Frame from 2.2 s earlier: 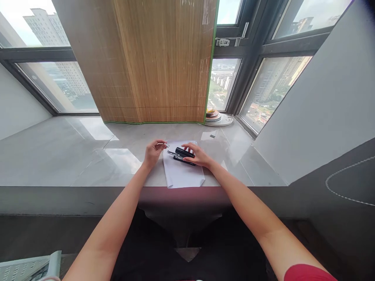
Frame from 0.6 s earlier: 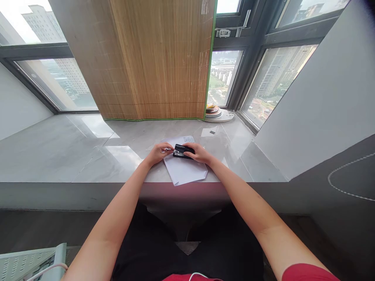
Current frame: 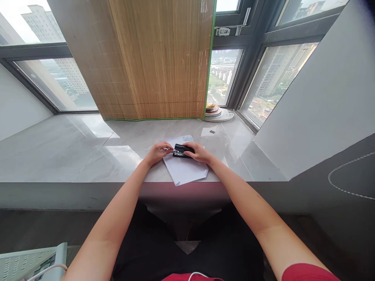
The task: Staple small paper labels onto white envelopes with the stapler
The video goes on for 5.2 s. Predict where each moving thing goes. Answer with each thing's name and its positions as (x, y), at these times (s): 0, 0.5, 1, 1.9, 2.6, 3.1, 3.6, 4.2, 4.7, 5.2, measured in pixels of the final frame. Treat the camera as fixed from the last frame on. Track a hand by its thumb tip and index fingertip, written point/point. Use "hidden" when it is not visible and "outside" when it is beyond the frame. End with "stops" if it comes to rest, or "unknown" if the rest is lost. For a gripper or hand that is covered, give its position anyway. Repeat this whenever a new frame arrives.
black stapler with orange button: (184, 151) (184, 151) (182, 154) (209, 136) (206, 141) (202, 141) (202, 141) (201, 142) (198, 143) (203, 141)
left hand: (174, 151)/(173, 151) (173, 152)/(173, 152) (175, 153)/(172, 150) (179, 137)/(180, 139) (186, 137)/(187, 138) (194, 148)/(197, 144) (194, 148)/(196, 145) (194, 148)/(196, 146) (194, 149)/(196, 143) (194, 149)/(196, 141)
right hand: (184, 152)/(180, 148) (183, 152)/(180, 148) (183, 157)/(179, 152) (206, 136)/(204, 131) (200, 140)/(195, 134) (198, 139)/(190, 134) (198, 140)/(190, 135) (197, 140)/(190, 136) (197, 142)/(187, 138) (199, 138)/(193, 133)

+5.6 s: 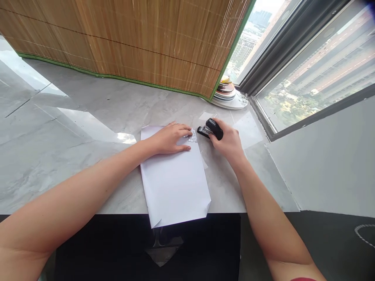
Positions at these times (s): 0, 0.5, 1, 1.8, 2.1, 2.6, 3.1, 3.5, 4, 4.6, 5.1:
black stapler with orange button: (211, 130) (177, 141) (174, 146) (210, 146) (218, 149) (218, 149) (218, 149) (218, 149) (218, 149) (142, 135) (193, 138)
white paper sheets: (175, 176) (175, 176) (175, 176) (211, 173) (215, 171) (215, 171) (160, 164) (140, 162) (140, 162) (146, 165) (188, 162)
left hand: (191, 150)/(195, 139) (146, 88)/(148, 106) (141, 95)/(141, 105) (143, 99)/(145, 105) (141, 97)/(144, 105) (136, 91)/(138, 104) (52, 67)/(70, 93) (51, 64)/(71, 95) (65, 62)/(79, 92) (74, 63)/(86, 70) (148, 96)/(148, 101)
right hand: (211, 133)/(210, 120) (177, 150)/(173, 138) (223, 134)/(228, 144) (213, 156)/(211, 140) (250, 135)/(249, 147) (215, 131)/(213, 123) (158, 121)/(161, 114) (131, 119)/(133, 109) (204, 123)/(205, 133) (145, 143)/(150, 141) (194, 145)/(202, 146)

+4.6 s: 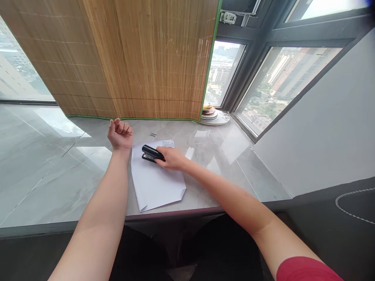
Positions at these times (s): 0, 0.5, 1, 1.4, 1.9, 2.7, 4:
black stapler with orange button: (153, 154) (189, 151) (182, 155) (183, 158) (182, 161) (187, 160) (187, 144)
white paper sheets: (157, 177) (190, 170) (184, 176) (186, 176) (186, 171) stops
left hand: (109, 117)/(117, 120) (154, 127)/(154, 130) (144, 138)/(146, 137) (159, 137)/(160, 137) (172, 150)/(174, 147) (170, 147)/(171, 147) (169, 133)/(179, 134)
right hand: (156, 160)/(159, 158) (191, 156)/(198, 156) (182, 163)/(187, 159) (187, 162)/(187, 159) (187, 165)/(186, 161) (201, 157)/(208, 161) (195, 149)/(186, 147)

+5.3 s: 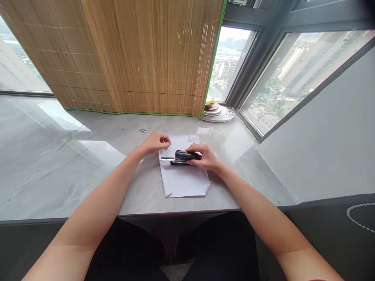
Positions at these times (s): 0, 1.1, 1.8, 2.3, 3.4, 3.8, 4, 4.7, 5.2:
black stapler with orange button: (185, 158) (186, 158) (186, 158) (186, 158) (193, 144) (193, 143) (193, 144) (193, 151) (187, 152)
strip of metal staples: (142, 130) (142, 130) (150, 128) hidden (175, 142) (175, 141) (175, 142) hidden hidden
strip of metal staples: hidden (219, 135) hidden hidden (212, 133) stops
left hand: (170, 147)/(170, 148) (141, 135)/(145, 127) (157, 125)/(160, 123) (170, 129)/(170, 127) (185, 144)/(184, 144) (184, 143)/(184, 144) (184, 144)/(184, 145) (185, 159)/(188, 142) (172, 133)/(173, 132)
right hand: (186, 161)/(184, 156) (220, 136)/(218, 137) (216, 135)/(212, 134) (202, 132)/(202, 135) (190, 147)/(190, 142) (190, 147)/(190, 141) (190, 147)/(190, 141) (190, 155)/(187, 148) (184, 157)/(182, 151)

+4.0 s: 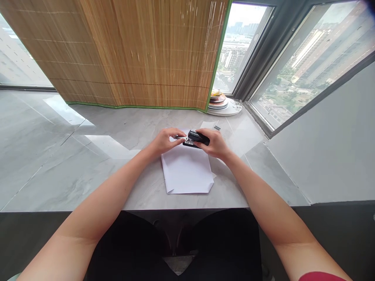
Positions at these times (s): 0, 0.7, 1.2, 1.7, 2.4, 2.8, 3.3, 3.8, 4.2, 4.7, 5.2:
black stapler with orange button: (197, 139) (196, 146) (190, 148) (217, 128) (210, 138) (210, 141) (203, 144) (202, 143) (202, 143) (202, 143) (205, 140)
white paper sheets: (187, 166) (187, 166) (187, 166) (181, 159) (178, 172) (182, 175) stops
left hand: (187, 139)/(187, 140) (188, 155)/(191, 138) (175, 128)/(175, 127) (164, 128)/(166, 130) (176, 136)/(179, 132) (199, 163)/(204, 149) (197, 161)/(203, 152) (196, 161)/(204, 151) (197, 161)/(204, 151) (197, 161)/(202, 153) (196, 160)/(201, 154)
right hand: (193, 142)/(193, 136) (193, 151)/(190, 143) (187, 153)/(185, 147) (216, 130)/(215, 122) (210, 141)/(206, 138) (208, 143)/(205, 140) (197, 133)/(206, 143) (196, 135)/(204, 145) (196, 136)/(203, 146) (195, 138)/(201, 146) (194, 137)/(199, 139)

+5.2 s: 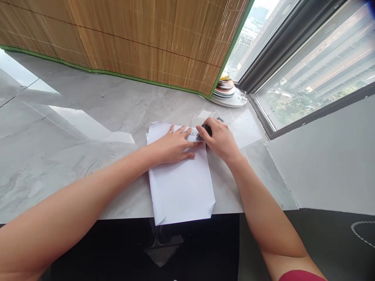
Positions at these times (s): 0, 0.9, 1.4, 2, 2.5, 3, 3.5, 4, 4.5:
black stapler with orange button: (204, 132) (181, 132) (179, 145) (175, 142) (221, 146) stops
white paper sheets: (180, 176) (180, 176) (180, 176) (175, 172) (215, 166) (215, 166) (179, 164) (132, 162) (132, 162)
left hand: (194, 156)/(199, 148) (162, 98)/(162, 108) (139, 90)/(138, 104) (140, 92)/(138, 103) (143, 95)/(141, 104) (139, 90)/(125, 102) (60, 55)/(79, 90) outside/(50, 88) (14, 53)/(53, 88)
right hand: (196, 128)/(201, 131) (182, 138)/(188, 140) (219, 137)/(220, 151) (178, 157)/(176, 140) (252, 134)/(239, 142) (226, 129)/(224, 122) (175, 124)/(179, 113) (138, 101)/(140, 101) (192, 115)/(191, 126)

